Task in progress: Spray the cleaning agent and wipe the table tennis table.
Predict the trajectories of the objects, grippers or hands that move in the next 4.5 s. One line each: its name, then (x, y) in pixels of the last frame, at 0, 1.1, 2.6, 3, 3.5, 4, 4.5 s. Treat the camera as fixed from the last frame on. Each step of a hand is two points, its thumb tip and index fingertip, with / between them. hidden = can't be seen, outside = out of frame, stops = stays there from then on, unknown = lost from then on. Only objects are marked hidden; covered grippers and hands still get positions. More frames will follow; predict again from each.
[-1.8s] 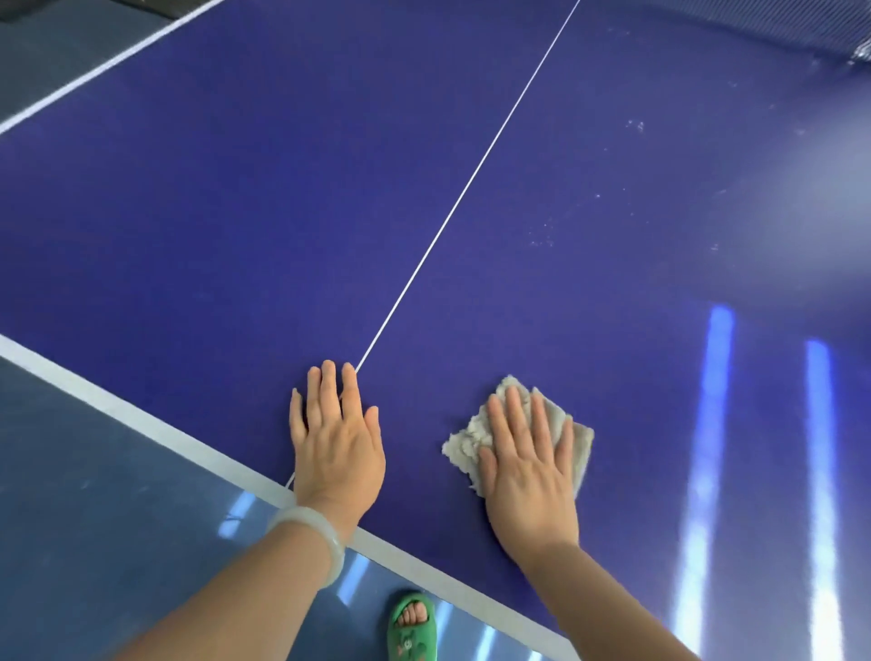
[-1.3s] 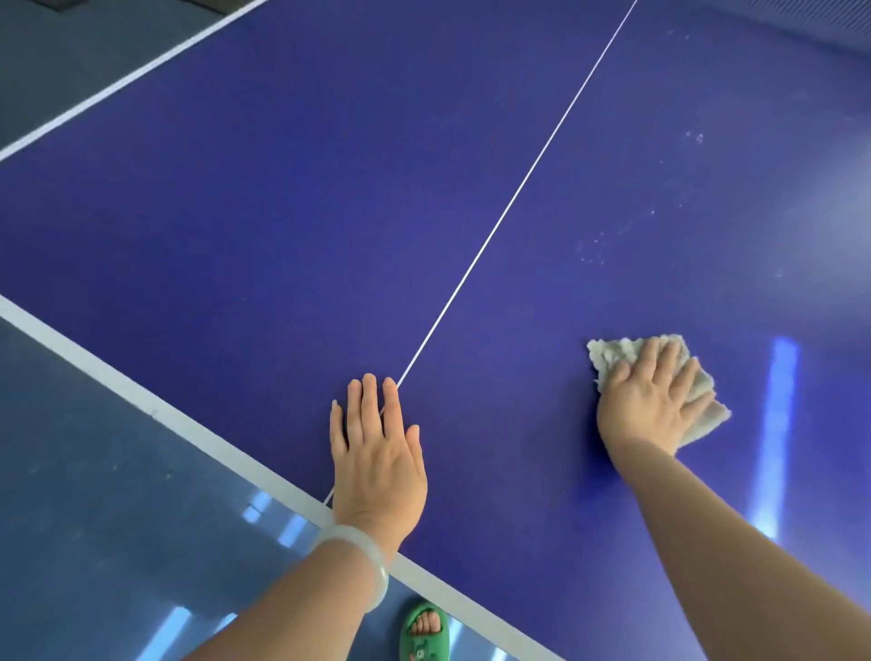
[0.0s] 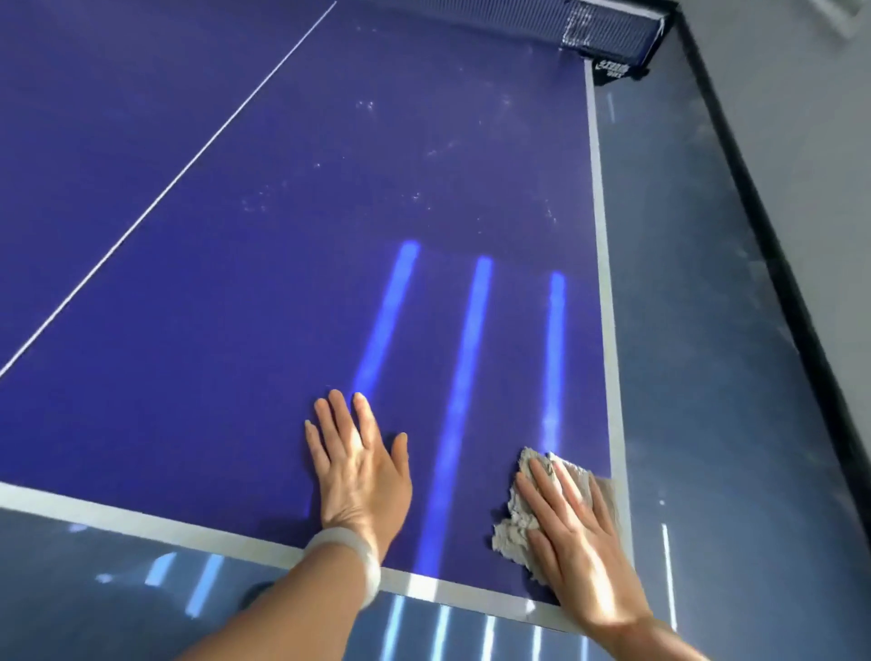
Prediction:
gray cleaning cloth: (554, 514) (564, 364) (518, 210) (556, 245) (552, 242) (551, 211) (522, 200)
left hand: (395, 441)/(353, 412) (433, 391)/(392, 386) (494, 336)/(446, 344) (497, 333)/(447, 341) (493, 326)/(447, 344) (501, 268)/(461, 287) (498, 268)/(461, 288)
right hand: (539, 523)/(524, 477) (552, 379)/(525, 349) (504, 213)/(492, 193) (554, 255)/(524, 244) (552, 251)/(522, 244) (550, 219)/(524, 208) (518, 207)/(494, 195)

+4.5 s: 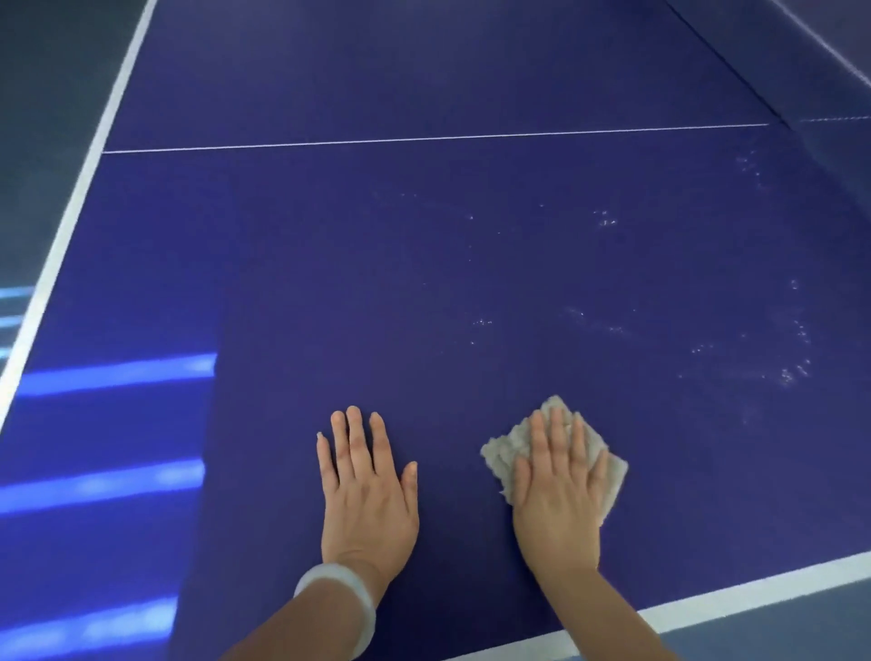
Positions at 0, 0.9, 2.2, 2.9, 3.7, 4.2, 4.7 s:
gray cleaning cloth: (555, 461) (546, 341) (478, 426) (625, 499) outside outside (797, 439)
left hand: (406, 463)/(368, 427) (406, 463)/(368, 424) (407, 461)/(369, 424) (437, 452)/(411, 418) (593, 454)/(540, 420) stops
right hand: (530, 457)/(546, 416) (523, 337)/(536, 306) (454, 437)/(453, 390) (604, 512)/(586, 461) (855, 475)/(859, 444) (860, 479)/(856, 446) (782, 436)/(774, 397)

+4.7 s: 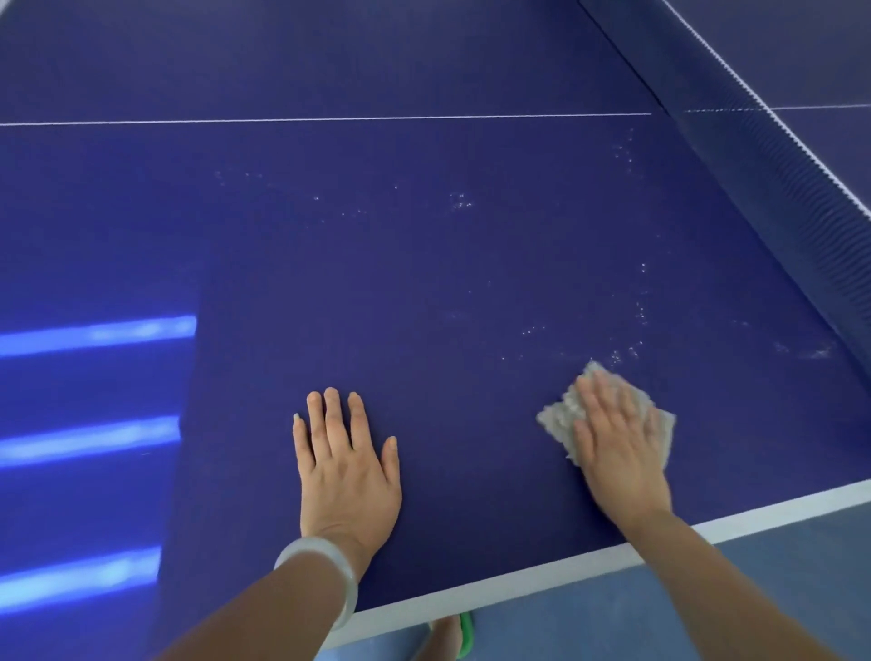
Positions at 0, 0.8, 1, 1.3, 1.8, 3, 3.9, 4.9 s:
gray cleaning cloth: (607, 420) (581, 385) (470, 407) (654, 415) (682, 443) (812, 364) (802, 362) (817, 356)
left hand: (386, 438)/(346, 406) (384, 437)/(345, 408) (384, 439)/(344, 407) (385, 437)/(345, 406) (474, 447)/(459, 402) (623, 380)/(572, 352) (633, 374)/(577, 347) (629, 375)/(575, 347)
right hand: (590, 417)/(594, 377) (560, 374)/(584, 344) (450, 419)/(436, 375) (633, 394)/(658, 371) (667, 431)/(671, 398) (793, 355)/(789, 328) (787, 361)/(776, 331) (800, 357)/(792, 324)

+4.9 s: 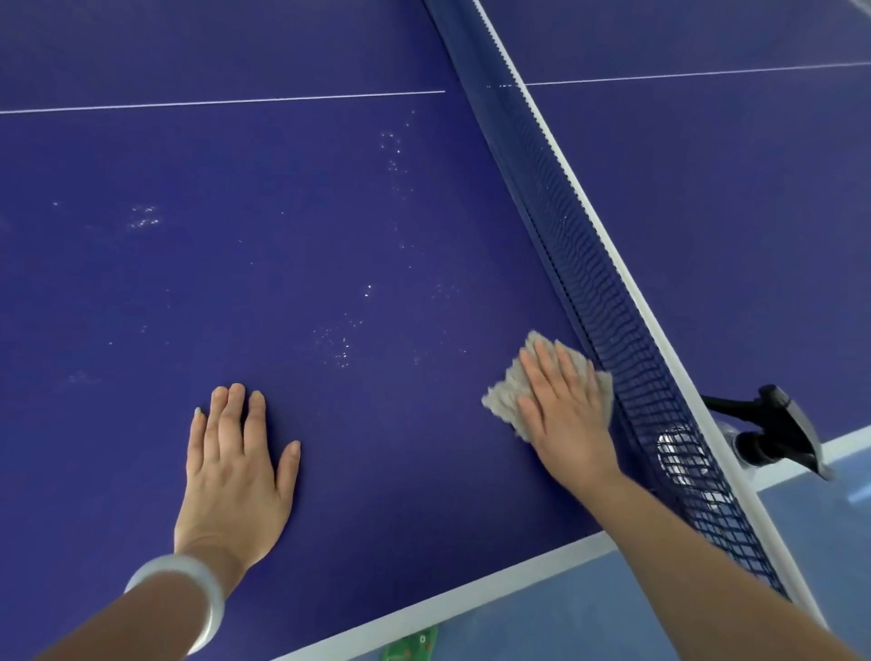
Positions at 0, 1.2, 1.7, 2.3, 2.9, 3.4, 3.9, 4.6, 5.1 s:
gray cleaning cloth: (550, 390) (433, 303) (453, 273) (421, 316) (388, 374) (376, 415) (463, 341) (495, 238) (432, 167)
left hand: (290, 443)/(247, 405) (289, 440)/(251, 400) (289, 440)/(253, 400) (289, 441)/(252, 400) (288, 442)/(251, 402) (274, 447)/(249, 404) (272, 451)/(245, 406) (358, 257)/(333, 226) (356, 259)/(334, 236)
right hand: (530, 392)/(532, 351) (413, 299)/(428, 265) (424, 261)/(447, 237) (391, 308)/(414, 274) (358, 375)/(381, 331) (344, 418)/(373, 371) (434, 328)/(464, 300) (473, 233)/(490, 207) (415, 161)/(420, 139)

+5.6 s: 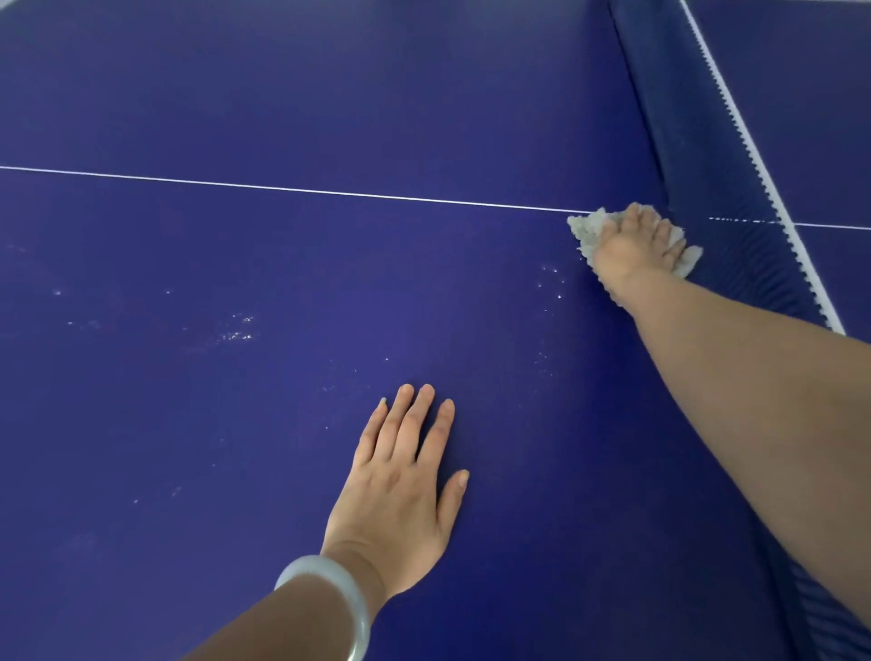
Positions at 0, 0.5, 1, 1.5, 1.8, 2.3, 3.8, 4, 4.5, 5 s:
gray cleaning cloth: (634, 249) (608, 286) (625, 334) (684, 419) (569, 452) (572, 453) (254, 481) (414, 408) (425, 517) outside
left hand: (457, 468)/(440, 408) (459, 467)/(441, 408) (460, 469)/(441, 405) (459, 468)/(440, 407) (459, 469)/(440, 403) (197, 581)/(156, 535) (161, 612)/(110, 562) (166, 609)/(113, 564) (162, 612)/(109, 563) (140, 616)/(106, 557)
right hand: (615, 222)/(637, 207) (579, 283)/(585, 248) (596, 326)/(608, 290) (651, 406)/(677, 366) (532, 436)/(566, 390) (530, 438)/(558, 392) (216, 502)/(218, 438) (389, 408)/(391, 362) (394, 529)/(410, 454) outside/(330, 587)

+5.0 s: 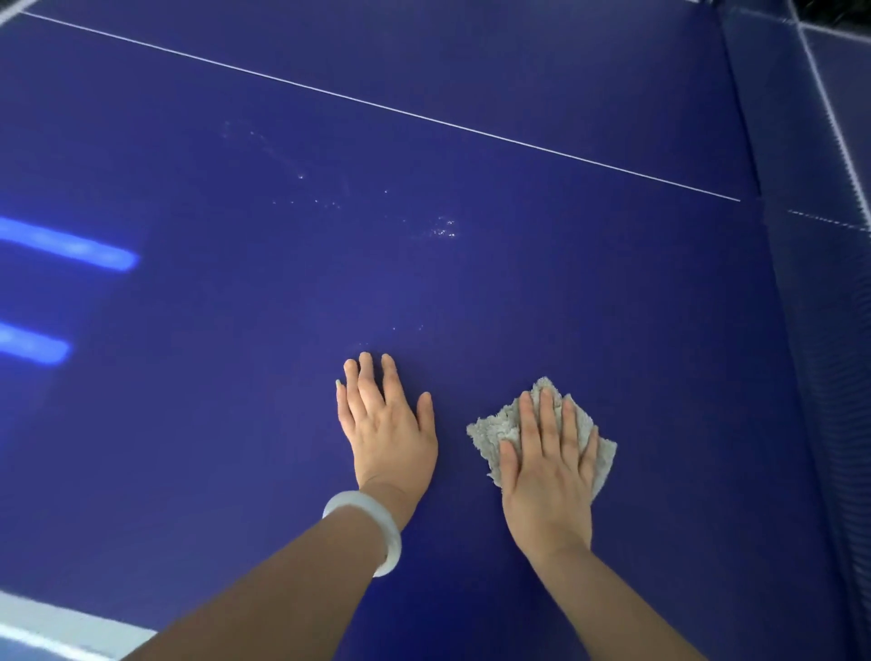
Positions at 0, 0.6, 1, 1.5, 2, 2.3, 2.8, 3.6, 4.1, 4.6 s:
gray cleaning cloth: (543, 439) (390, 449) (422, 371) (390, 328) (496, 349) (495, 343) (524, 258) (360, 201) (370, 143) (497, 199)
left hand: (421, 391)/(385, 357) (260, 388)/(235, 347) (259, 391)/(236, 356) (259, 392)/(238, 361) (260, 399)/(239, 368) (276, 321)/(248, 290) (279, 262)/(242, 236) (277, 260)/(245, 245) stops
right hand: (517, 439)/(536, 396) (360, 464)/(367, 412) (393, 363)/(416, 327) (362, 329)/(382, 291) (462, 339)/(489, 308) (464, 334)/(493, 303) (497, 245)/(521, 225) (337, 208)/(332, 184) (350, 130)/(358, 124) (477, 186)/(497, 170)

